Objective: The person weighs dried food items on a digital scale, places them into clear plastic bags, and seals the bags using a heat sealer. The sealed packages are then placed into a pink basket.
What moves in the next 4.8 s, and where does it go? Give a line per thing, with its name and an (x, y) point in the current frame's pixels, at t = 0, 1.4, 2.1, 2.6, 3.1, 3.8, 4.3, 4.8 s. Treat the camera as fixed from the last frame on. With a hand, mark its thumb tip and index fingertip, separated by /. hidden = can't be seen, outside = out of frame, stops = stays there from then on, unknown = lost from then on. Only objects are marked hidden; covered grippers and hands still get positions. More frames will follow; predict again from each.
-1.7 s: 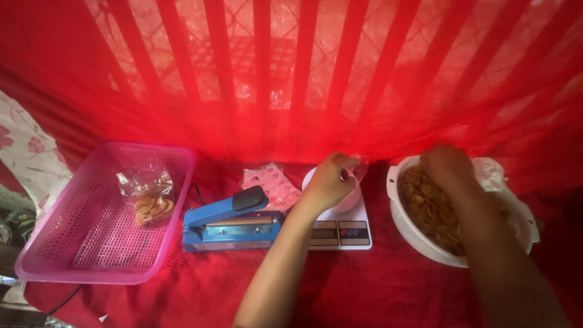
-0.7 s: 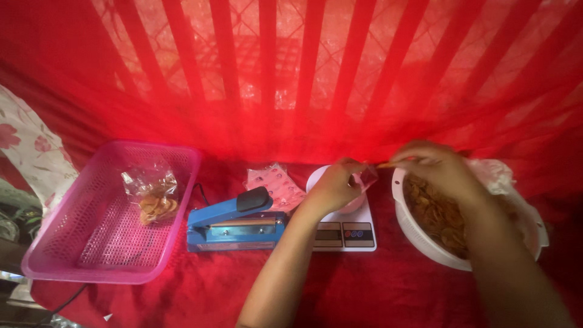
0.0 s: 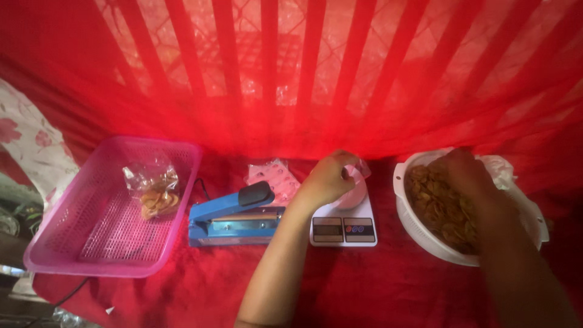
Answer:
small clear plastic bag: (355, 179) (357, 186) (358, 189) (357, 189) (358, 190) (352, 187) (357, 190) (362, 190)
left hand: (350, 183)/(364, 174) (353, 188)/(367, 174) (357, 193)/(369, 177) (356, 190)/(363, 171) (356, 193)/(366, 174) (353, 189)/(364, 175) (356, 192)/(368, 173) (359, 195)/(372, 175)
right hand: (435, 165)/(434, 166) (429, 167)/(427, 168) (380, 184)/(367, 177) (407, 184)/(408, 175) (417, 165)/(412, 159) (419, 179)/(410, 176) (447, 181)/(440, 180) (401, 175)/(396, 168)

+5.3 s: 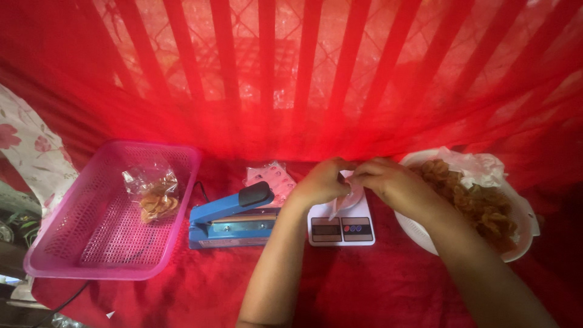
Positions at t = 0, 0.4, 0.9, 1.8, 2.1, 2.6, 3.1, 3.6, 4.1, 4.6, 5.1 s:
small clear plastic bag: (347, 193) (347, 192) (351, 183) (357, 186) (357, 186) (356, 188) (353, 190) (349, 184) (356, 187) (347, 182) (347, 183)
right hand: (364, 187)/(349, 181) (371, 189)/(348, 179) (500, 217)/(502, 216) (462, 164)/(455, 155) (464, 161)/(456, 156) (456, 175)/(453, 171) (373, 181)/(364, 177) (430, 168)/(424, 164) (390, 175)/(381, 170) (414, 183)/(410, 182) (447, 190)/(449, 184)

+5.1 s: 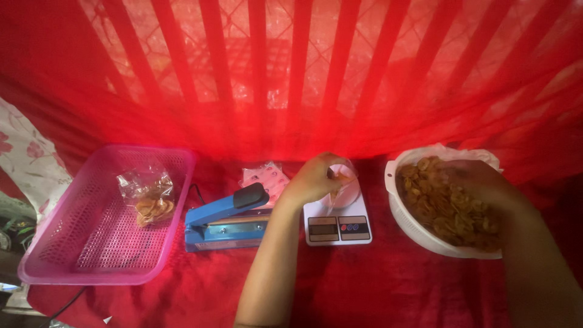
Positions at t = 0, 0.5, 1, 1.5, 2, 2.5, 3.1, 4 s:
left hand: (348, 181)/(348, 171) (345, 183)/(349, 170) (345, 184)/(350, 169) (343, 186)/(351, 175) (344, 190)/(353, 171) (337, 177)/(342, 155) (339, 184)/(350, 168) (337, 174)/(334, 164)
right hand: (440, 186)/(443, 181) (436, 220)/(441, 191) (449, 180)/(450, 175) (454, 203)/(457, 199) (358, 183)/(350, 179) (429, 186)/(426, 180) (420, 171)/(417, 170) (361, 175)/(366, 177)

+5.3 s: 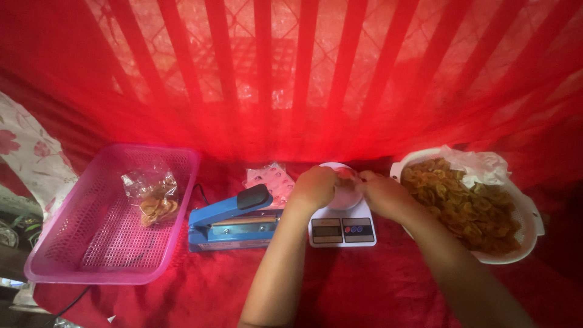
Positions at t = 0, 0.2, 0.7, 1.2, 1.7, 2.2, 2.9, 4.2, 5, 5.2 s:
left hand: (326, 187)/(331, 186) (330, 190)/(343, 186) (329, 190)/(346, 185) (346, 181)/(353, 173) (352, 179)/(361, 168) (336, 169)/(349, 159) (343, 176)/(356, 167) (336, 177)/(350, 170) (341, 176)/(342, 163) (336, 171)/(341, 164)
right hand: (367, 197)/(357, 195) (369, 197)/(357, 194) (433, 173)/(426, 174) (433, 178)/(430, 170) (375, 172)/(370, 164) (449, 182)/(450, 177) (382, 170)/(375, 163) (373, 180)/(370, 181) (375, 176)/(359, 166) (428, 173)/(423, 164)

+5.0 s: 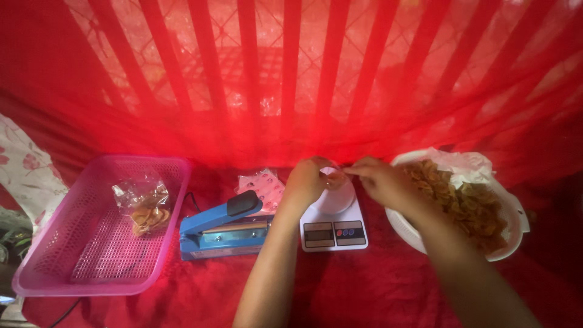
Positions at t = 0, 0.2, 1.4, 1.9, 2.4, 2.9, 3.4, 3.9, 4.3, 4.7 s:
small clear plastic bag: (334, 179) (327, 183) (332, 185) (333, 192) (335, 190) (333, 188) (332, 189) (336, 191) (340, 193) (336, 181)
left hand: (329, 181)/(330, 168) (325, 175)/(330, 169) (332, 183)/(337, 175) (330, 187)/(331, 181) (332, 191)/(334, 190) (327, 190)/(333, 180) (326, 193)/(333, 188) (339, 195)/(338, 190) (336, 191)/(344, 181) (331, 181)/(338, 173)
right hand: (363, 179)/(346, 170) (413, 174)/(408, 166) (341, 179)/(343, 175) (345, 195)/(341, 193) (374, 191)/(366, 183) (418, 164)/(420, 147) (417, 162)/(420, 146) (426, 191)/(425, 190) (434, 183)/(433, 183) (413, 192)/(413, 190)

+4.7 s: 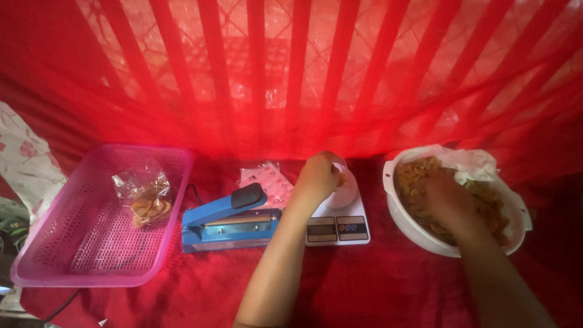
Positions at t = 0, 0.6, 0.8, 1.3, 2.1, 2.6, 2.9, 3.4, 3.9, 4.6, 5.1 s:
small clear plastic bag: (340, 176) (344, 191) (341, 190) (349, 186) (339, 182) (331, 175) (335, 178) (339, 168) (367, 153) (379, 166) (356, 177)
dried banana chip: hidden (365, 182) (346, 177) hidden hidden hidden hidden hidden hidden hidden hidden
left hand: (335, 176)/(342, 168) (338, 183)/(350, 175) (341, 179)/(344, 175) (338, 176)/(351, 166) (335, 180)/(344, 170) (334, 174)/(338, 163) (332, 172)/(333, 166) (329, 169)/(336, 160) (348, 158)/(351, 149) (359, 182)/(364, 170) (352, 158)/(352, 159)
right hand: (418, 189)/(418, 186) (370, 180)/(361, 172) (353, 179)/(349, 173) (404, 172)/(398, 165) (388, 185)/(380, 177) (357, 180)/(341, 166) (357, 174)/(348, 166) (353, 168)/(351, 166) (370, 142)/(370, 134) (376, 139)/(380, 134) (366, 168)/(370, 156)

